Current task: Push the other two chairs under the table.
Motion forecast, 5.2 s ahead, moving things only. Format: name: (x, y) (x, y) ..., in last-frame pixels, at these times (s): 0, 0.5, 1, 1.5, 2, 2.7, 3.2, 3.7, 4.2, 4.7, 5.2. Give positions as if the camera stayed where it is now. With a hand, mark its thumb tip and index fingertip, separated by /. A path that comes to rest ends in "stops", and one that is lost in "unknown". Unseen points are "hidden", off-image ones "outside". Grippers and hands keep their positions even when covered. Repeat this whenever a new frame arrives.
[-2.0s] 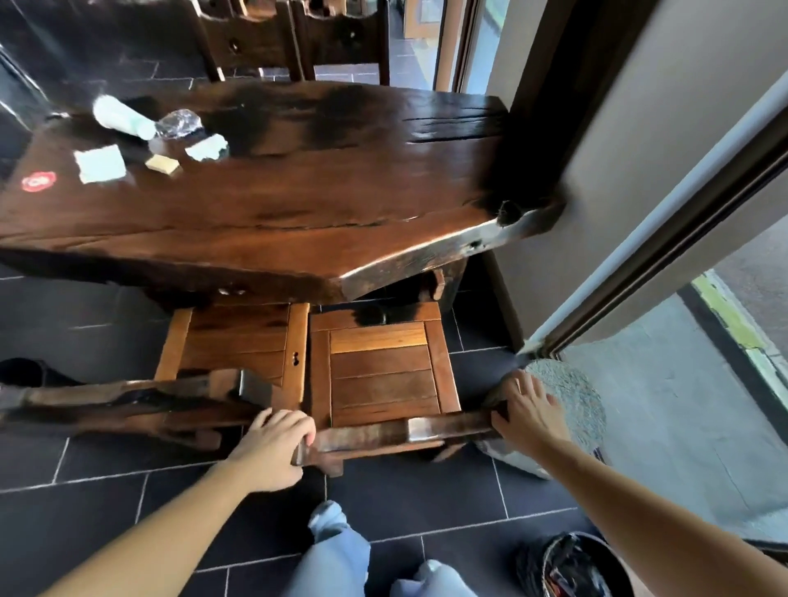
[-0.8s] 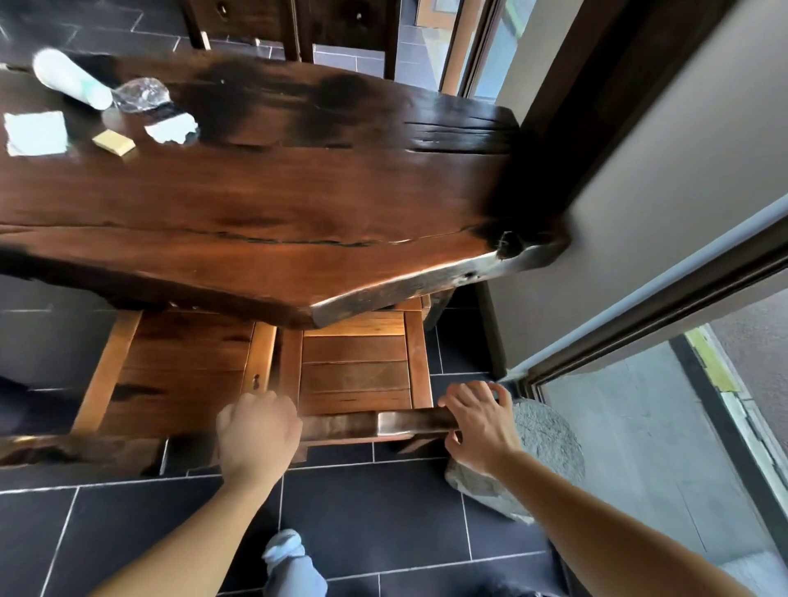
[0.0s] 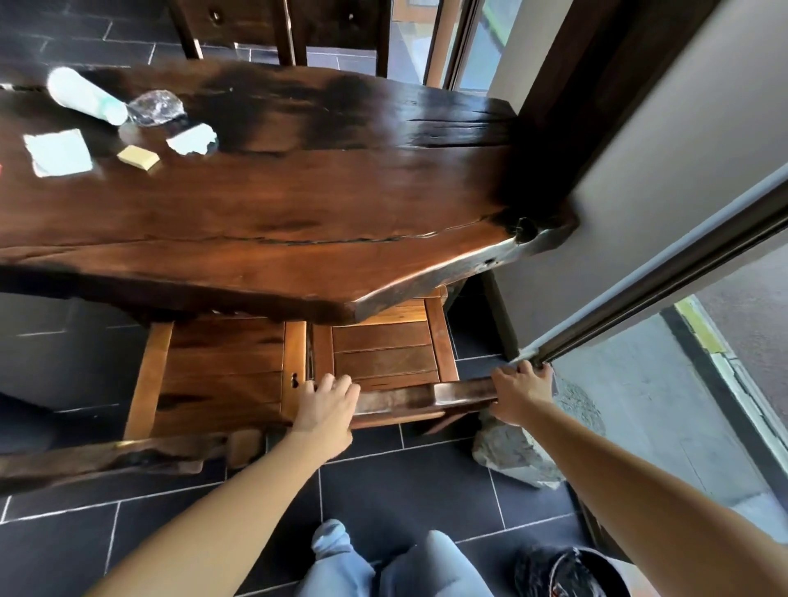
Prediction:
wooden chair with a pale seat slat: (388, 367) (391, 367) (392, 374) (393, 379) (388, 382) (388, 382) (388, 382) (388, 382) (390, 381) (389, 382) (389, 387)
wooden chair with a keyhole notch: (215, 394) (215, 394) (215, 394) (215, 394) (216, 399) (209, 398) (211, 410) (218, 406) stops
left hand: (350, 422)/(354, 382) (328, 413)/(337, 384) (331, 442)/(339, 410) (359, 443)/(347, 424) (160, 450)/(147, 410) outside outside (237, 476)/(232, 419) (339, 465)/(336, 412) (334, 462)/(334, 417) (334, 481)/(337, 433)
right hand: (494, 401)/(493, 376) (522, 405)/(493, 369) (529, 416)/(496, 394) (511, 409)/(494, 393) (324, 398)/(323, 393) (231, 479)/(221, 436) (226, 515)/(233, 470) (373, 441)/(393, 404) (449, 444)/(433, 396) (450, 428)/(426, 404) (456, 431)/(430, 415)

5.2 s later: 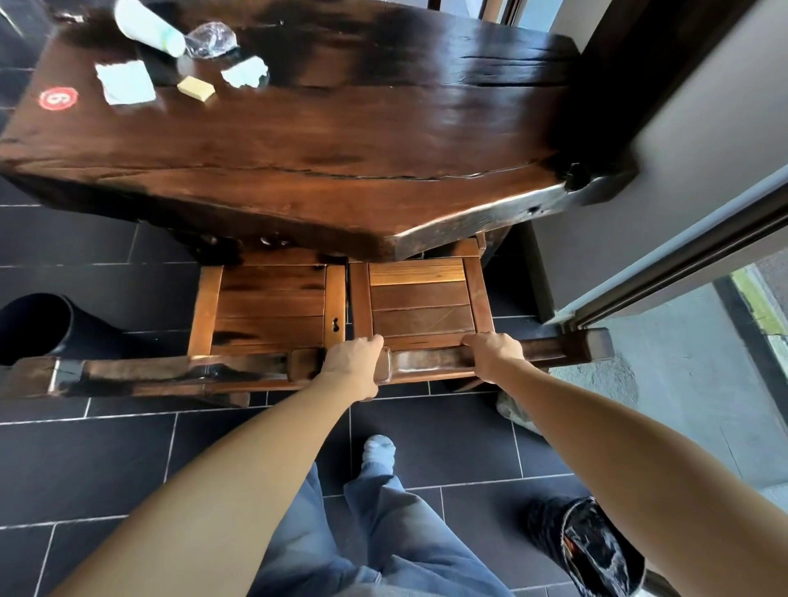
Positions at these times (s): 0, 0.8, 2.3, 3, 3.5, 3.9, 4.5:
wooden chair with a pale seat slat: (422, 322) (427, 334) (399, 353) stops
wooden chair with a keyhole notch: (265, 330) (265, 330) (259, 331) (254, 345) (253, 354) (251, 360) (253, 340)
left hand: (370, 385)/(374, 345) (362, 410)/(371, 367) (67, 391)/(77, 359) (31, 447)/(54, 407) (22, 457)/(49, 414) (24, 457)/(47, 422) (25, 398)/(31, 414)
right hand: (487, 356)/(463, 342) (490, 387)/(466, 368) (294, 397)/(310, 342) (310, 425)/(308, 383) (303, 443)/(302, 399) (291, 449)/(299, 388) (267, 401)/(278, 404)

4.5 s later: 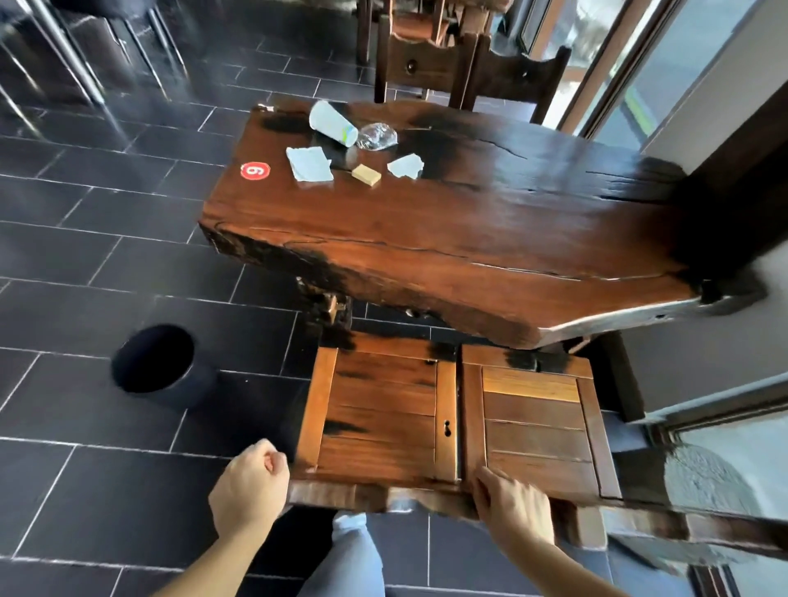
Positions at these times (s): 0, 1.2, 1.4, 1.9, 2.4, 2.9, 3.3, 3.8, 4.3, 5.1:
wooden chair with a pale seat slat: (539, 453) (539, 453) (539, 453) (575, 455) (570, 441) (558, 420) (555, 424) (552, 426) (565, 437) (562, 438)
wooden chair with a keyhole notch: (379, 433) (379, 433) (379, 433) (379, 433) (379, 433) (379, 433) (379, 433) (379, 433) (379, 433) (378, 402)
left hand: (268, 456)/(275, 474) (443, 413)/(441, 419) (520, 438)/(518, 441) (615, 514)/(612, 516) (587, 491)/(591, 486) (572, 453)/(548, 436) (558, 473)/(552, 461) (557, 470)/(552, 450) (567, 467)/(542, 467) (550, 498)/(529, 432)
right hand: (471, 492)/(486, 498) (586, 435)/(582, 452) (716, 481)/(708, 487) (771, 548)/(783, 518) (755, 520)/(773, 498) (737, 485)/(755, 464) (751, 493)/(761, 470) (738, 507)/(744, 472) (744, 500)/(742, 479) (629, 502)/(618, 458)

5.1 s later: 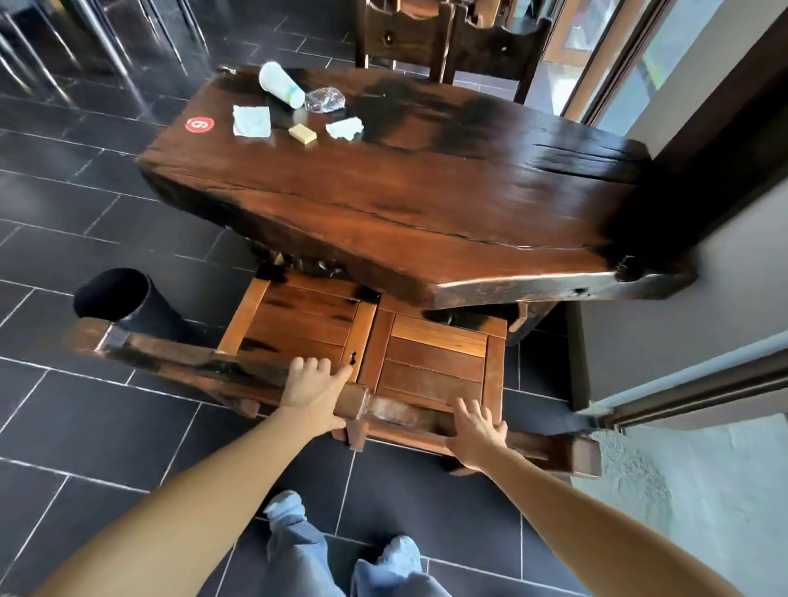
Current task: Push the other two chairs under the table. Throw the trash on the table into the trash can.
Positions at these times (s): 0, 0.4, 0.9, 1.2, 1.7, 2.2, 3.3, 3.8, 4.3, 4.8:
wooden chair with a pale seat slat: (431, 388) (431, 388) (411, 387) stops
wooden chair with a keyhole notch: (289, 347) (291, 347) (289, 347) (244, 292) stops
left hand: (350, 414)/(348, 356) (344, 407)/(344, 367) (354, 397)/(347, 366) (220, 314)/(214, 268) outside outside outside outside (210, 53)/(235, 52) (250, 104)/(259, 113)
right hand: (446, 437)/(452, 399) (457, 434)/(452, 405) (415, 392)/(428, 368) (249, 316)/(260, 269) outside outside outside (60, 17)/(87, 7) (208, 79)/(226, 89) (250, 119)/(262, 140)

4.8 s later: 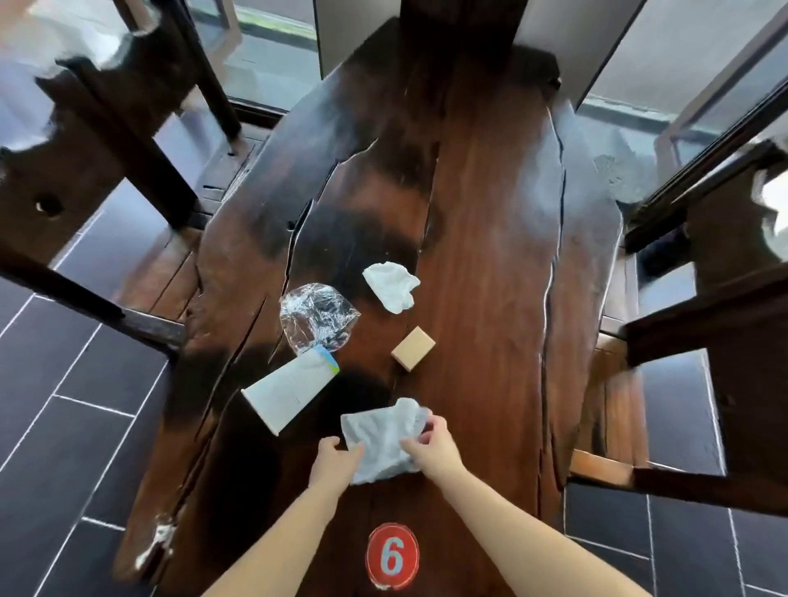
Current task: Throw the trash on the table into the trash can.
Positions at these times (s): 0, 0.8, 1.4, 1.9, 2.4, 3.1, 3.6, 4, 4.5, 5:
flat white napkin: (384, 441) (397, 297) (404, 317) (465, 437) (500, 582) outside outside stops
left hand: (362, 444)/(341, 439) (366, 279)/(363, 271) (407, 295)/(397, 301) (460, 438)/(461, 428) outside outside outside outside (530, 495)/(542, 445) (330, 312)/(324, 288)
right hand: (400, 440)/(424, 419) (409, 283)/(418, 279) (392, 299)/(399, 293) (489, 455)/(496, 450) outside outside outside outside (571, 504)/(572, 486) (423, 345)/(442, 324)

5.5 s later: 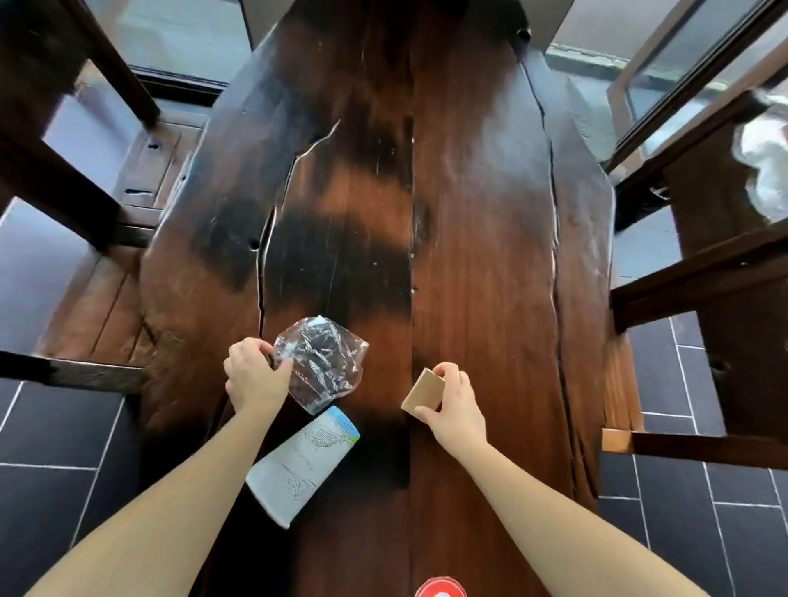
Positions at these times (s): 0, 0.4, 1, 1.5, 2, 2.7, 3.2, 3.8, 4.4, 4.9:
clear plastic wrapper: (320, 361) (393, 317) outside outside outside hidden hidden hidden hidden hidden
small tan box: (424, 393) (470, 387) outside outside outside hidden hidden hidden hidden hidden
white paper cup: (303, 465) (303, 465) (303, 465) (303, 465) (303, 465) (303, 465) (303, 465) (326, 424) (594, 525) outside
left hand: (287, 358)/(271, 353) (376, 307)/(368, 286) outside outside outside outside/(695, 573) (287, 471)/(254, 432) (293, 434)/(309, 422) (580, 524)/(583, 510) outside
right hand: (416, 405)/(434, 370) (487, 383)/(489, 366) outside outside outside outside (456, 476)/(457, 440) (367, 416)/(369, 393) (636, 578)/(641, 578) outside

